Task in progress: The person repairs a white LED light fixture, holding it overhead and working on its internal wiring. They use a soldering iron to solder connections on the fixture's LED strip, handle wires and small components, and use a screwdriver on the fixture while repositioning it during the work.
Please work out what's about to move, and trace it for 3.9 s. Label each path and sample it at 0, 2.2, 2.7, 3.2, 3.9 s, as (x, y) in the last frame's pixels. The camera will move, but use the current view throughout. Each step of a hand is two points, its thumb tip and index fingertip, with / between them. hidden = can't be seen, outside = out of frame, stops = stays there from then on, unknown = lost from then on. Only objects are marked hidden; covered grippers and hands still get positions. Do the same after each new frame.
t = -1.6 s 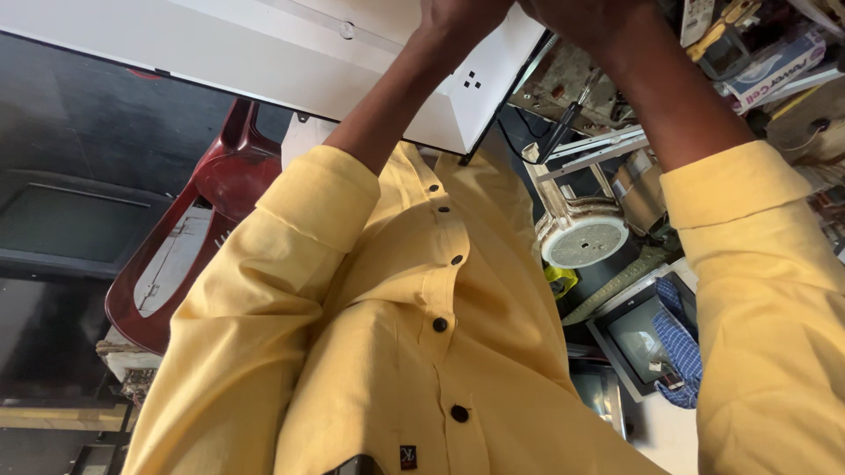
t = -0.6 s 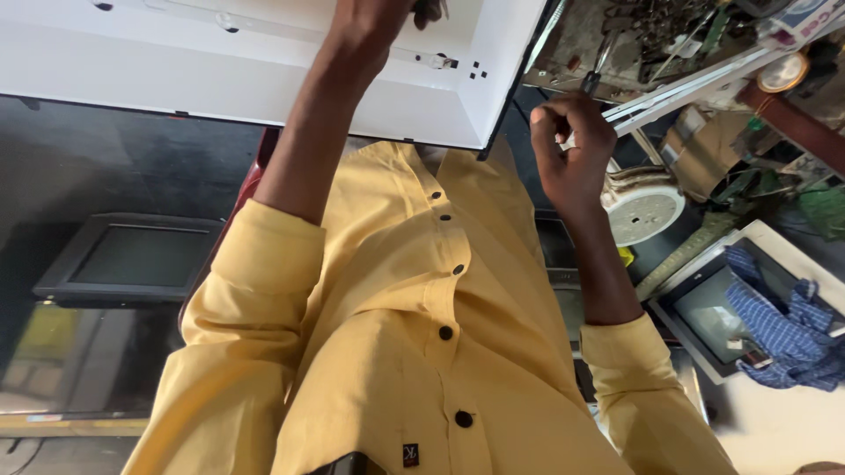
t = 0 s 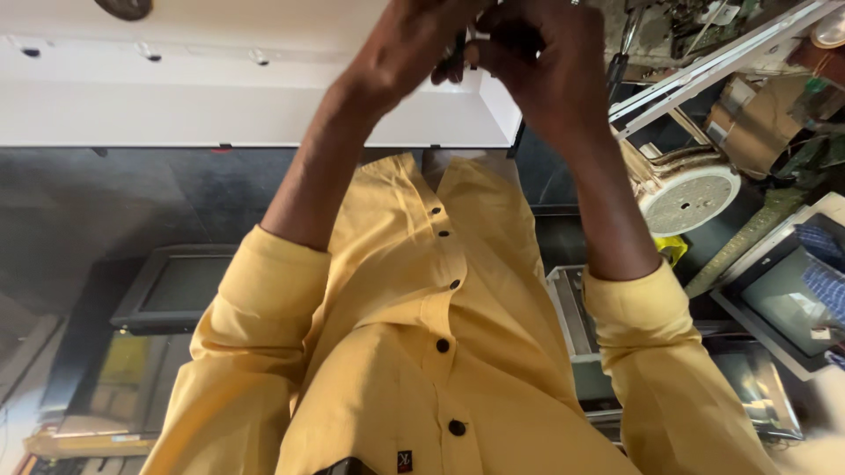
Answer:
metal tweezers: hidden (636, 15) (680, 27) hidden hidden
small dark green solder spool: (454, 53) hidden hidden hidden outside
right hand: (476, 47)/(493, 39) outside (630, 10)/outside (626, 93)/(643, 81) (639, 102)/(656, 75)

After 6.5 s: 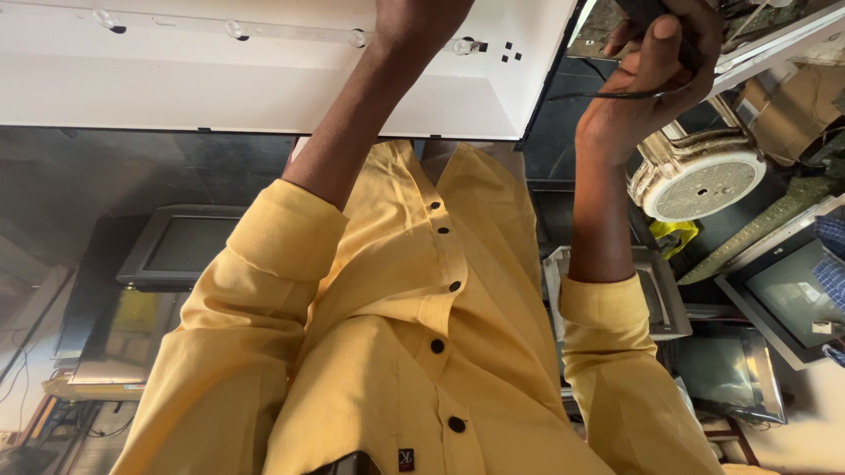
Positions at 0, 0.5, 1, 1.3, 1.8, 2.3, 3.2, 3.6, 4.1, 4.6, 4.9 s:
black-handled soldering iron: (643, 8) (647, 6) (780, 41) (818, 119) (784, 141) outside outside outside outside outside outside
metal tweezers: hidden hidden hidden hidden hidden (736, 29) outside outside outside outside outside
small dark green solder spool: hidden hidden hidden hidden hidden hidden hidden (479, 5) (472, 10) (459, 11) (453, 19)
right hand: (664, 41)/(673, 13) (671, 36)/(684, 6) (813, 105)/(833, 65) outside (807, 190)/(828, 163) outside outside outside outside outside outside

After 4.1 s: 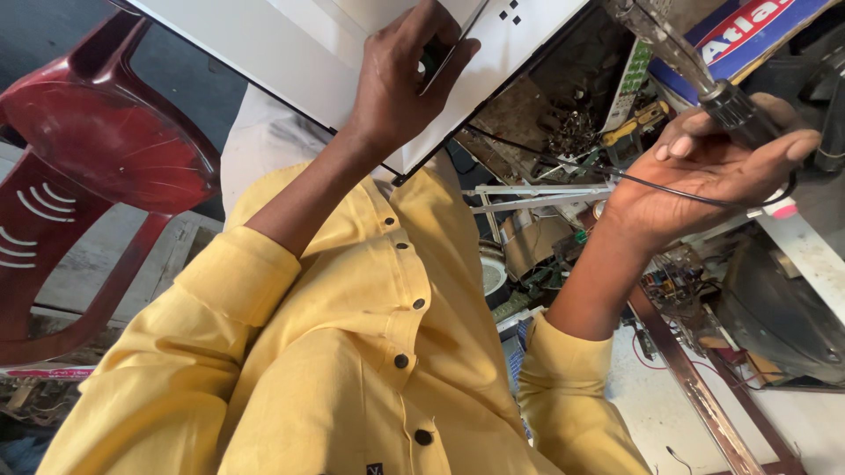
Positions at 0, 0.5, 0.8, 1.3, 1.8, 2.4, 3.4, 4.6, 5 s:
black-handled soldering iron: (722, 100) (701, 86) (698, 68) (671, 35) (645, 28) (626, 32) (624, 31) outside outside
metal tweezers: (467, 25) (453, 26) (417, 28) (374, 27) (355, 28) (348, 33) (349, 47) (306, 49) (276, 54)
small dark green solder spool: (430, 61) (420, 54) (411, 57) (397, 62) (382, 60) (372, 64) (372, 77) hidden (306, 74)
left hand: (471, 42)/(444, 42) (465, 33)/(436, 36) (440, 6)/(428, 25) outside/(388, 20) outside/(372, 19) outside/(369, 18) (368, 13)/(369, 33) (314, 9)/(328, 31) (277, 13)/(296, 29)
right hand: (803, 160)/(743, 135) (783, 144)/(717, 121) (786, 128)/(718, 102) (768, 90)/(687, 75) (747, 80)/(670, 56) (725, 82)/(659, 49) (722, 83)/(660, 48) outside outside

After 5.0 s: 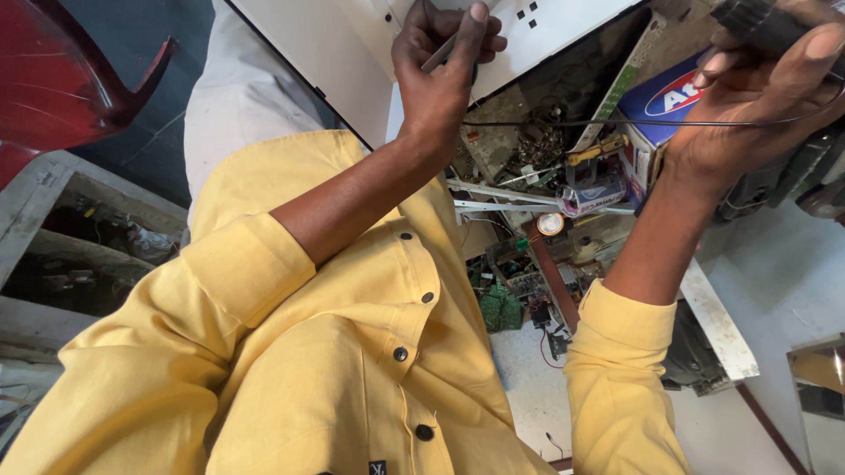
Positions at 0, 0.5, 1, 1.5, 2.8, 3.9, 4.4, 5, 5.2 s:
black-handled soldering iron: (737, 12) outside outside outside (589, 4) (573, 30) (582, 33) (632, 51) (640, 69)
metal tweezers: (449, 46) (423, 28) (408, 27) (408, 34) (400, 32) (402, 42) (407, 44) (437, 46) (448, 50)
small dark green solder spool: (473, 73) (452, 55) (437, 54) (437, 61) (432, 57) (436, 66) (438, 68) (464, 74) (473, 80)
left hand: (479, 12)/(473, 27) outside/(445, 6) outside/(431, 6) outside/(429, 15) outside/(429, 8) (431, 7)/(437, 20) (434, 7)/(434, 21) (469, 13)/(461, 28) (481, 23)/(471, 33)
right hand: (813, 61)/(767, 49) (782, 26)/(736, 12) (738, 20)/outside (682, 35)/outside (624, 34)/outside (588, 65)/(601, 31) (603, 69)/(615, 34) (660, 93)/(669, 58) (674, 112)/(680, 77)

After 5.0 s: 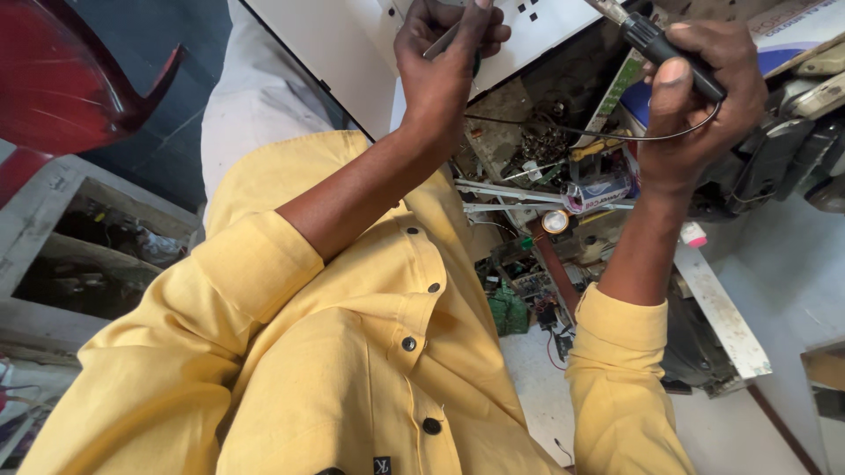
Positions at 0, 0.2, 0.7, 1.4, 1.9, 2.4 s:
black-handled soldering iron: (640, 32) (649, 49) (698, 107) (590, 229) (537, 190) (539, 174)
metal tweezers: (449, 36) (460, 39) (514, 47) (584, 92) (556, 72) (546, 6)
small dark green solder spool: (475, 62) (484, 68) (508, 91) hidden hidden hidden
left hand: (481, 2)/(472, 18) (492, 11)/(482, 22) (537, 34)/(510, 46) (600, 96)/(569, 89) (571, 75)/(544, 63) (561, 20)/outside
right hand: (670, 69)/(678, 36) (684, 87)/(688, 55) (735, 159)/(735, 124) (580, 252)/(588, 240) (507, 195)/(539, 194) (505, 196)/(537, 185)

